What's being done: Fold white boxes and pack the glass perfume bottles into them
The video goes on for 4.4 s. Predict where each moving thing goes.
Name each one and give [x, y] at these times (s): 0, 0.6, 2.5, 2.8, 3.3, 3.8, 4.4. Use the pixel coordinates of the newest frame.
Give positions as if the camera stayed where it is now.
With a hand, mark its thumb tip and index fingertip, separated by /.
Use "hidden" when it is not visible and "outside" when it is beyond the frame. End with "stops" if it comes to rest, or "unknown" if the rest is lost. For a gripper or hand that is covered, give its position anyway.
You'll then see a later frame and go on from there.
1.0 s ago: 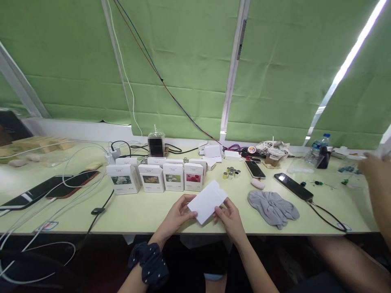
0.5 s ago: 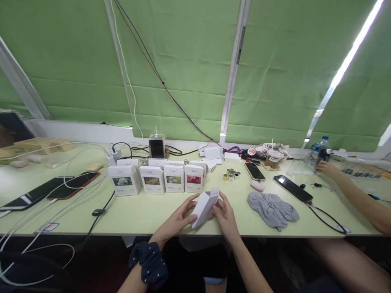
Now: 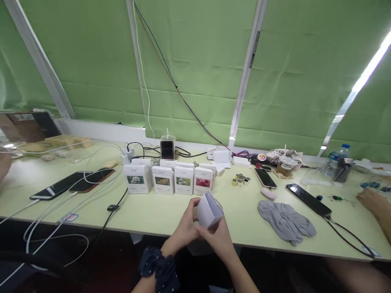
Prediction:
white cardboard inner box: [210, 211] [195, 205] [203, 159] [228, 195] [234, 205] [252, 182] [233, 187]
white box with red flower picture: [203, 181] [203, 181] [203, 181] [203, 181] [206, 184] [218, 205] [218, 209]
left hand: [211, 231]/[204, 203] [199, 221]/[190, 196] [140, 173]/[126, 163] [197, 182]/[197, 168] [201, 179]/[204, 177] [221, 210]/[227, 209] [221, 205]/[221, 205]
right hand: [201, 226]/[212, 199] [199, 213]/[214, 203] [208, 163]/[211, 163] [234, 198]/[236, 195] [240, 212]/[240, 201] [258, 194]/[268, 185] [240, 197]/[244, 183]

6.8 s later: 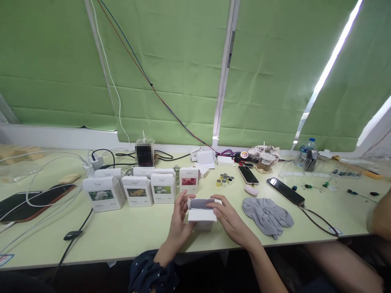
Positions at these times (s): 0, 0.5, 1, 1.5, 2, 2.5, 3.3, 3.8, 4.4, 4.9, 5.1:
white box with red flower picture: [202, 218] [207, 211] [213, 201] [208, 201] stops
white box with red flower picture: [189, 180] [189, 180] [193, 179] [191, 177] [191, 178] [191, 182] [193, 189] [190, 198] [189, 201] stops
white cardboard inner box: [202, 168] [202, 168] [202, 168] [202, 168] [200, 167] [201, 167] [215, 167] [219, 170] [202, 165] [197, 175] [197, 174]
left hand: [198, 215]/[186, 193] [202, 227]/[200, 200] [192, 177]/[196, 167] [192, 181]/[194, 172] [191, 182]/[193, 172] [191, 183]/[186, 171] [188, 186]/[194, 187] [187, 195]/[189, 198] [190, 200]/[189, 204] stops
right hand: [217, 210]/[207, 207] [210, 216]/[211, 204] [217, 205]/[216, 204] [218, 179]/[218, 177] [201, 179]/[201, 167] [203, 176]/[204, 168] [221, 178]/[222, 166] [221, 181]/[214, 172] [194, 174]/[195, 170] [186, 192]/[187, 184] [183, 190]/[185, 184]

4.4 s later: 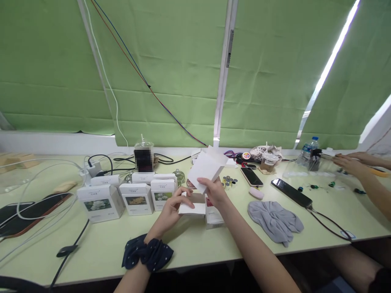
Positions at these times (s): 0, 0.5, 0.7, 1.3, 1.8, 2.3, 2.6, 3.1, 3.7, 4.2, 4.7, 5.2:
white cardboard inner box: [206, 169] [201, 181] [201, 179] [200, 185] [199, 189] [199, 187] [200, 186] [199, 185] [200, 184] [196, 190] hidden hidden
left hand: [194, 207]/[193, 211] [193, 209]/[192, 211] [193, 207]/[192, 211] [191, 204]/[187, 208] [191, 205]/[188, 187] [192, 203]/[186, 188] [192, 203]/[187, 188] [193, 203]/[189, 191] [193, 204]/[188, 189] [193, 203]/[190, 187] [194, 203]/[190, 193] [192, 202]/[186, 192]
right hand: [198, 179]/[198, 174] [189, 199]/[191, 190] [187, 197]/[188, 190] [193, 204]/[190, 188] [197, 205]/[187, 185] [196, 196]/[196, 178] [197, 192]/[200, 177] [203, 183]/[204, 175] [205, 179]/[210, 180] [201, 185]/[197, 185] [203, 191]/[201, 192] [206, 196]/[208, 190]

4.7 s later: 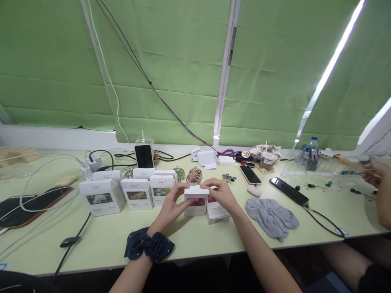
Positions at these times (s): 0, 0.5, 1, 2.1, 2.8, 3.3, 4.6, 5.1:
white box with red flower picture: [196, 201] [195, 199] [195, 200] [192, 194] [217, 199] [198, 195] [191, 192] [191, 192]
left hand: [193, 198]/[190, 189] [191, 198]/[185, 188] [193, 198]/[188, 189] [191, 187]/[178, 176] [222, 225]/[210, 190] [197, 214]/[193, 190] [178, 201]/[174, 188] [163, 194]/[161, 185]
right hand: [202, 187]/[200, 188] [205, 191]/[207, 186] [210, 188]/[205, 186] [204, 201]/[207, 178] [227, 200]/[228, 197] [202, 200]/[206, 190] [209, 158]/[213, 157] [208, 160]/[209, 160]

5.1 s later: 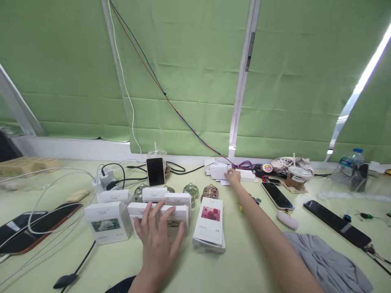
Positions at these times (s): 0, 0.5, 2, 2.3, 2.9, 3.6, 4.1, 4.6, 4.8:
white cardboard inner box: [219, 171] [238, 179] outside outside outside outside hidden hidden hidden
white box with light green flower picture: [173, 222] [174, 244] outside outside outside outside outside outside outside
left hand: [177, 222]/[175, 210] [173, 242]/[172, 226] outside outside [207, 291]/outside [207, 283]/[203, 267] [211, 281]/[207, 262] [208, 280]/[207, 258] [208, 282]/[207, 260]
right hand: [225, 174]/[227, 174] [248, 183]/[249, 183] [264, 261]/[256, 247] [256, 262]/[252, 253] [255, 255]/[252, 256] [234, 277]/[228, 274] [236, 285]/[225, 265] [230, 283]/[224, 252] [230, 285]/[226, 252]

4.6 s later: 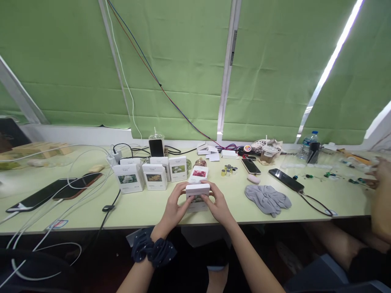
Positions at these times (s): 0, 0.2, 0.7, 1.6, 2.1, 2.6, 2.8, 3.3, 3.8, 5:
white box with light green flower picture: [198, 196] [198, 197] [195, 198] [188, 199] [174, 191] stops
white box with light green flower picture: [178, 168] [178, 168] [178, 168] [178, 169] [171, 149] [165, 161] [169, 165] [173, 171] stops
left hand: [192, 196]/[191, 186] [192, 196]/[191, 187] [189, 197]/[187, 190] [174, 161]/[177, 159] [162, 142]/[164, 137] [156, 152]/[159, 144] [161, 157]/[164, 149] [168, 166]/[172, 158] [170, 170]/[170, 159] [160, 171]/[155, 166]
right hand: [203, 195]/[201, 183] [203, 196]/[202, 183] [201, 198]/[203, 185] [195, 209]/[196, 191] [181, 200]/[183, 184] [173, 205]/[171, 196] [179, 199]/[173, 194] [221, 167]/[214, 168] [213, 156]/[216, 154] [213, 149]/[215, 150]

